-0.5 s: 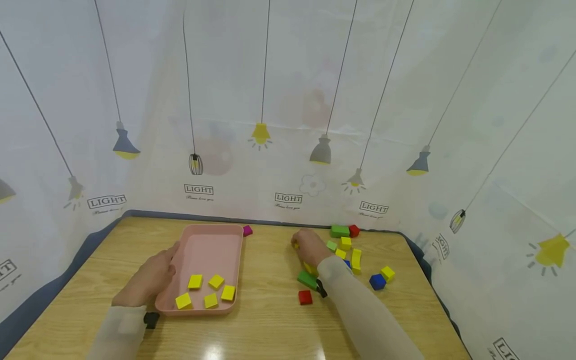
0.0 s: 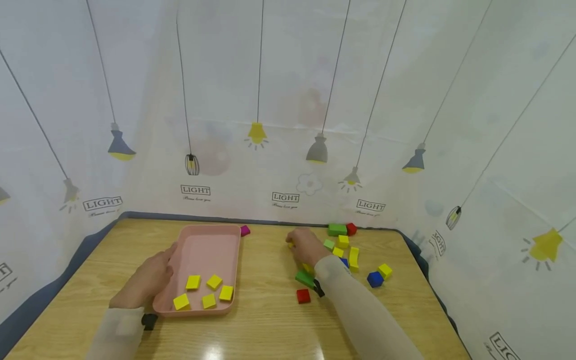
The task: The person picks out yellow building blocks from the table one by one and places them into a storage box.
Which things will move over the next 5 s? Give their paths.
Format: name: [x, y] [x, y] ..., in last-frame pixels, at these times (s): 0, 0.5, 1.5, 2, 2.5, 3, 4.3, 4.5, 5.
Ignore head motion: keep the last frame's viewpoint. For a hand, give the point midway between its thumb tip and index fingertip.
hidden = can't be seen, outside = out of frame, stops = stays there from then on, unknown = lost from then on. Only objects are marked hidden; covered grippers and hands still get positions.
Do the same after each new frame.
small yellow cube: [292, 244] [283, 242] [248, 245] [224, 255] [214, 259] hidden [219, 264] stops
right hand: [289, 243] [279, 242] [248, 245] [227, 254] [216, 259] [215, 258] [266, 237] [277, 236] [296, 237]

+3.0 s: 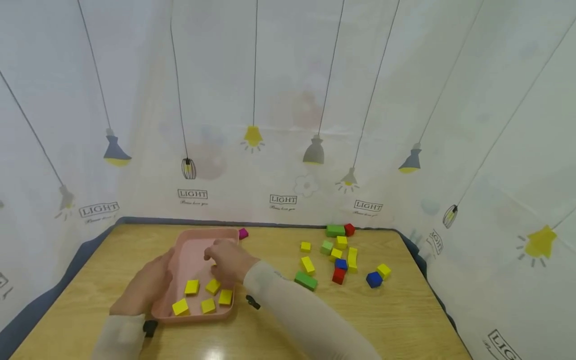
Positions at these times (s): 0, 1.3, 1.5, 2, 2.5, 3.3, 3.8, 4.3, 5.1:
small yellow cube: [305, 246] [305, 246] [305, 246] [304, 245] [303, 244] [301, 244] [294, 244] [283, 245] [264, 251]
right hand: [213, 262] [264, 240] [275, 238] [295, 239] [301, 244] [299, 243] [292, 243] [281, 243] [264, 249]

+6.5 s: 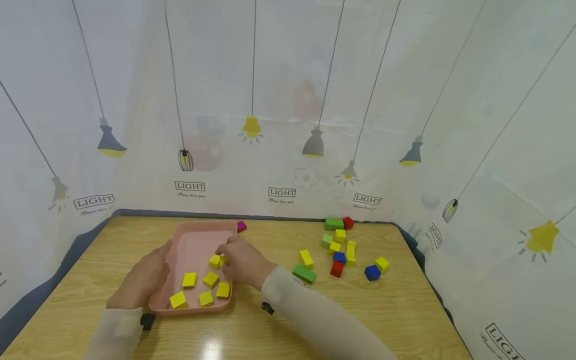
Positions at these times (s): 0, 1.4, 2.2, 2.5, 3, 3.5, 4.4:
yellow rectangular block: [306, 258] [306, 258] [306, 258] [306, 258] [305, 257] [301, 257] [290, 253]
right hand: [224, 259] [255, 251] [294, 249] [301, 252] [302, 255] [298, 255] [286, 251]

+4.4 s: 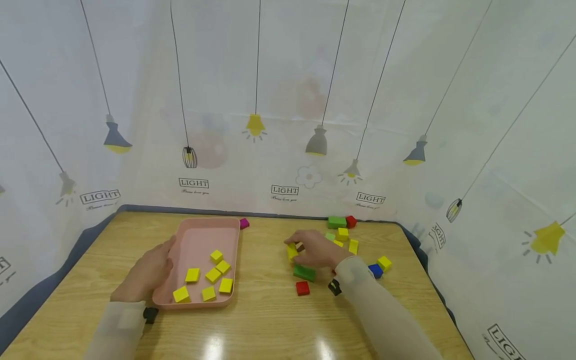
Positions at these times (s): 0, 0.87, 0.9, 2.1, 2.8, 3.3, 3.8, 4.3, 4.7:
yellow rectangular block: [292, 251] [260, 248] [258, 248] [230, 252] stops
right hand: [289, 249] [258, 246] [256, 246] [230, 246] [239, 244] [260, 240] [285, 236] [310, 235] [325, 239]

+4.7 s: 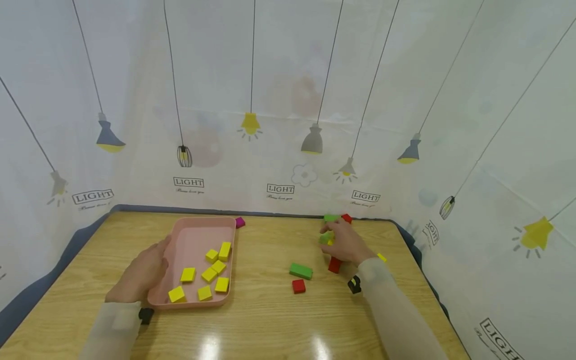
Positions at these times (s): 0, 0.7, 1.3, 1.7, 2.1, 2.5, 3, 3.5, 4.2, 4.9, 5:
yellow cube: [331, 242] [332, 243] [330, 243] [327, 243] [319, 241] [296, 238] [262, 238] [230, 240] [199, 254] [195, 262] [195, 262]
right hand: [321, 237] [329, 241] [327, 240] [324, 239] [316, 237] [294, 236] [261, 234] [231, 238] [202, 253] [211, 253] [214, 252]

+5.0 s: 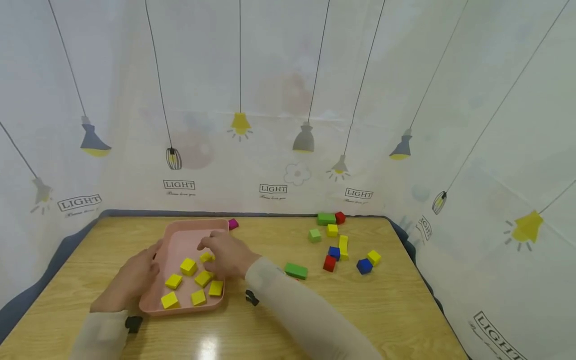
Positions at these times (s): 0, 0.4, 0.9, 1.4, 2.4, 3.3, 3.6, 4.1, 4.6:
yellow cube: [333, 230] [333, 230] [333, 230] [333, 230] [333, 230] [331, 232] [331, 231] [325, 226] [313, 225]
right hand: [207, 255] [226, 245] [263, 229] [301, 224] [325, 226] [326, 230] [326, 230] [321, 225] [309, 223]

